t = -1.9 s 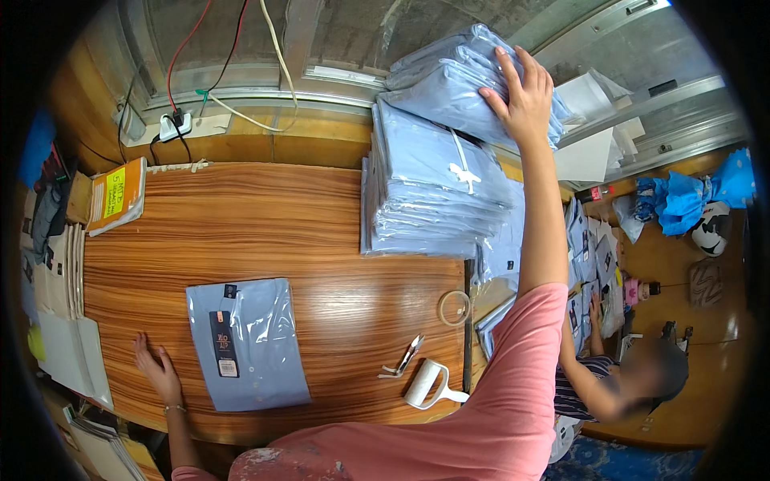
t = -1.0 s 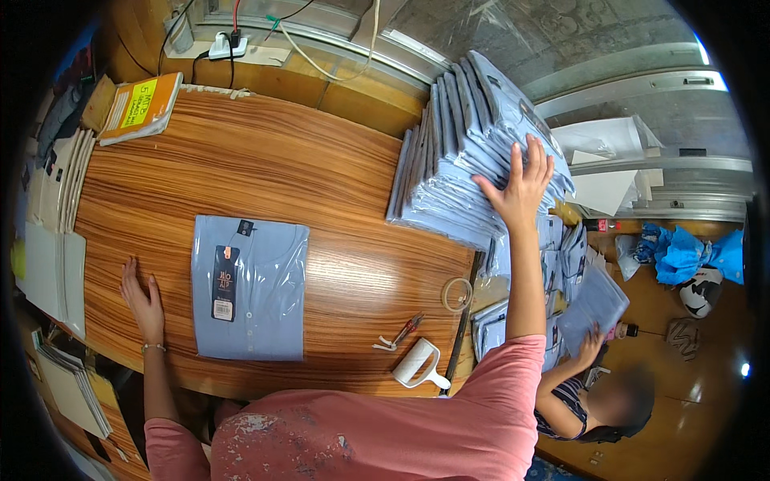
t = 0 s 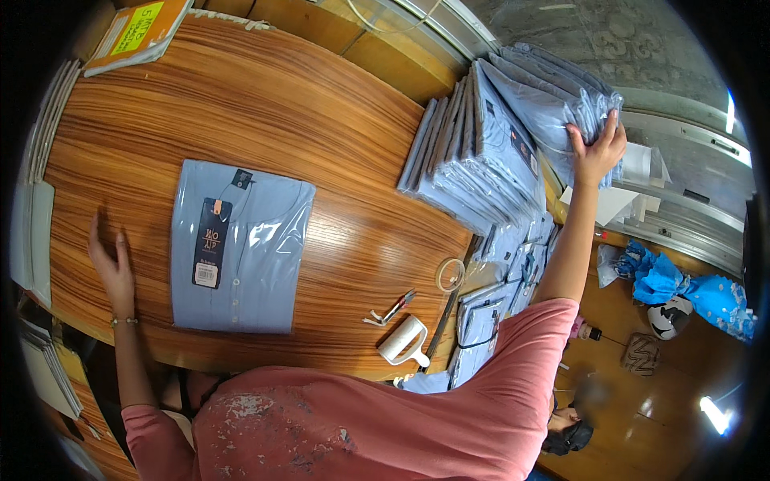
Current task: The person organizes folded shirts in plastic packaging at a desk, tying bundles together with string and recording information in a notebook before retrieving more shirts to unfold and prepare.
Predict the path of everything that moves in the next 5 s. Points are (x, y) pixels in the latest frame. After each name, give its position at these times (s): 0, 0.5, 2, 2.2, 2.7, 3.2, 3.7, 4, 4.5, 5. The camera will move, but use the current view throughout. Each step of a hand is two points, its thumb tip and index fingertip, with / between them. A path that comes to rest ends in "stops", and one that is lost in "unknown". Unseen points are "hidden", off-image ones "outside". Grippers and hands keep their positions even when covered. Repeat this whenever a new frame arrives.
left hand: (111, 235)/(91, 219) (462, 156)/(448, 129) (529, 132)/(518, 134) (523, 119)/(517, 129) (489, 124)/(488, 123) (480, 151)/(457, 98) (462, 171)/(448, 154) (510, 175)/(473, 145) (491, 150)/(486, 154) (445, 196)/(434, 174)
right hand: (565, 124)/(612, 110) (564, 119)/(606, 103) (561, 114)/(603, 100) (557, 108)/(600, 93) (559, 112)/(603, 99) (556, 112)/(602, 99) stops

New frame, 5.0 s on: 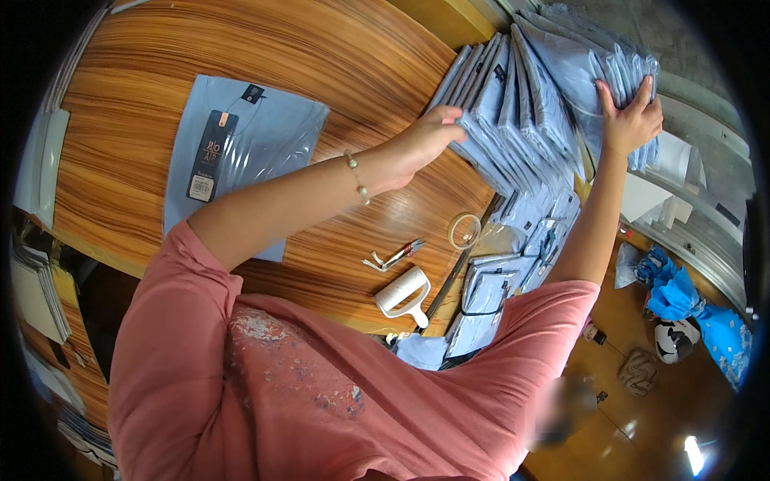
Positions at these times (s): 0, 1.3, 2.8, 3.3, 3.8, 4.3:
thick bundle of packaged blue shirts: (592, 79) (589, 80) (593, 78) (591, 75) (587, 80) (601, 117)
thin bundle of packaged blue shirts: hidden (468, 123) (296, 73) (269, 86) stops
packaged blue shirt: hidden (479, 102) (353, 44) (298, 40) (298, 40) (304, 15)
left hand: (466, 132)/(458, 112) (469, 64)/(457, 60) (262, 11)/(262, 6) (450, 139)/(446, 114) (519, 208)/(510, 193) (333, 75)/(354, 64)

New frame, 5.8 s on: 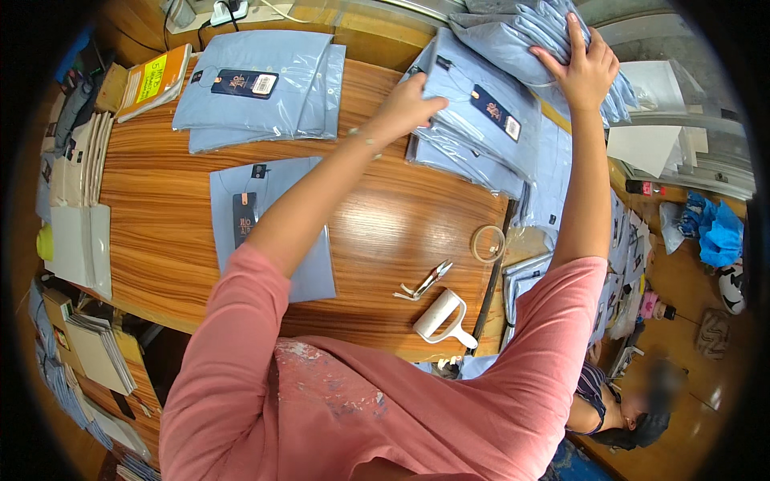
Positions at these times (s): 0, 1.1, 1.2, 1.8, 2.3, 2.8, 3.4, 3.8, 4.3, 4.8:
packaged blue shirt: (267, 228) (267, 228) (267, 228) (267, 228) (267, 228) (267, 228) (267, 228) (236, 253) (244, 253) (244, 253)
thick bundle of packaged blue shirts: (541, 51) (541, 51) (539, 47) (545, 57) (511, 70) (510, 81) stops
thin bundle of packaged blue shirts: (271, 135) hidden hidden hidden hidden hidden hidden hidden hidden (246, 130)
packaged blue shirt: (484, 106) (247, 112) (247, 112) (247, 112) (247, 112) (247, 112) (247, 112) (247, 112) (262, 93) (271, 83)
left hand: (444, 101)/(427, 84) (457, 120)/(434, 100) (459, 118)/(438, 109) (445, 90)/(421, 77) (464, 114)/(439, 89) (431, 143)/(402, 108) (318, 319)/(341, 260) outside (203, 170)/(209, 157) (229, 119)/(237, 116)
right hand: (531, 43)/(565, 13) (533, 46)/(567, 16) (534, 46)/(568, 16) (536, 50)/(570, 17) (476, 113)/(492, 83) (486, 196)/(484, 200) (374, 236)/(375, 223) (251, 266)/(249, 235) (236, 127)/(213, 89) (302, 260)/(334, 251)

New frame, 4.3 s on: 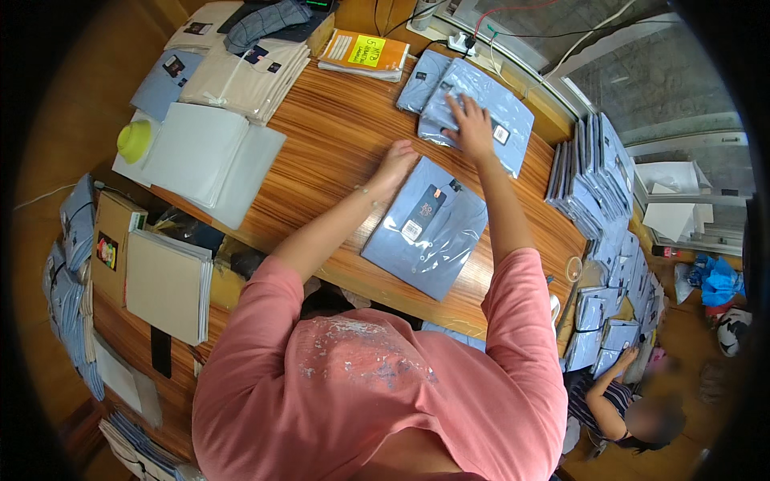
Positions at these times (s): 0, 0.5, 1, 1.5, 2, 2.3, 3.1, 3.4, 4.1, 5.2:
packaged blue shirt: (427, 228) (427, 228) (447, 237) (502, 251) (515, 259) stops
thin bundle of packaged blue shirts: hidden (468, 139) (437, 157) (377, 183) (390, 246) (402, 253) (407, 254) (407, 254) (407, 254) (405, 265)
packaged blue shirt: (476, 118) (489, 115) (489, 115) (489, 115) (489, 115) (489, 115) (489, 115) (489, 115) (494, 131) (466, 129)
white string: hidden hidden hidden (368, 163) (389, 246) (403, 248) (414, 256) (463, 284) (311, 209) (311, 209)
left hand: (416, 150)/(413, 143) (442, 123)/(443, 123) (435, 135)/(406, 120) (347, 174)/(323, 146) (357, 200)/(356, 187) (361, 228)/(367, 210) (414, 256)/(416, 251) (401, 232)/(398, 228) (357, 215)/(354, 197) (363, 221)/(367, 212)
right hand: (446, 131)/(448, 96) (472, 246)/(493, 246) (483, 254)/(484, 247) (528, 264)/(529, 256) (442, 251)/(448, 235) (446, 258)/(458, 238) (428, 268)/(431, 270) (488, 294)/(488, 298) (497, 150)/(489, 128) (446, 255)/(446, 243)

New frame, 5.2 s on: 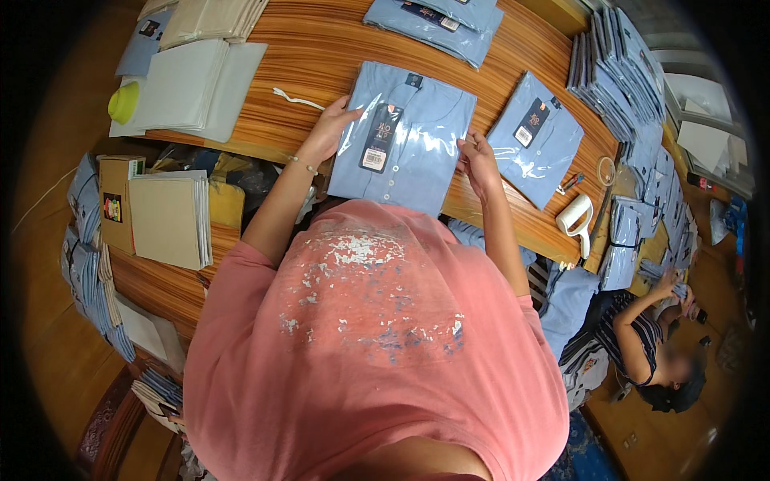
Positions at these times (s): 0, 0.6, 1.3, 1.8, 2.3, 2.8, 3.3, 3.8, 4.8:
packaged blue shirt: (535, 141) (535, 141) (535, 141) (535, 141) (535, 141) (533, 131) (530, 139) (533, 141) (560, 143)
packaged blue shirt: (463, 10) (463, 10) (471, 1) (532, 33) (411, 130) stops
left hand: (361, 108)/(366, 101) (312, 97)/(302, 79) (197, 115)/(192, 98) (375, 99)/(377, 88) (380, 101)/(375, 90) (383, 111)/(372, 91) (373, 106)/(366, 89) (367, 107)/(355, 98) (369, 117)/(380, 100)
right hand: (460, 142)/(459, 130) (434, 30)/(425, 30) outside (564, 52)/(550, 44) (461, 153)/(458, 149) (532, 163)/(543, 155) (567, 116)/(579, 106) (562, 122)/(567, 110) (638, 177)/(627, 165)

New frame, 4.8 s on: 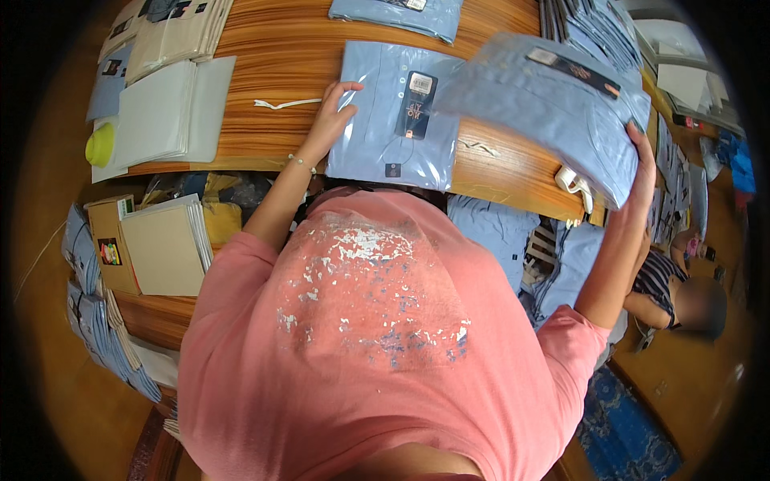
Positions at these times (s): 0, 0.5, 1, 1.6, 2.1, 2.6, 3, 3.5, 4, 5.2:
packaged blue shirt: (547, 102) (394, 121) (399, 109) (399, 124) (399, 124) hidden hidden hidden hidden hidden
packaged blue shirt: (397, 14) (397, 14) (397, 14) outside (431, 44) (394, 106) (402, 117) (408, 111) stops
left hand: (352, 109)/(359, 90) (356, 92)/(363, 90) (355, 82)/(333, 64) (376, 3)/(367, 5) outside (349, 85)/(342, 69) (346, 113)/(338, 104) (347, 127)/(316, 102) (421, 33)/(419, 7) (407, 51)/(403, 37)
right hand: (629, 124)/(616, 113) (430, 190)/(409, 192) (469, 21)/(474, 25) outside (528, 33)/(497, 13) (441, 116)/(461, 99) (449, 132)/(463, 120) (463, 143)/(483, 129) (427, 45)/(435, 28) (412, 54)/(425, 40)

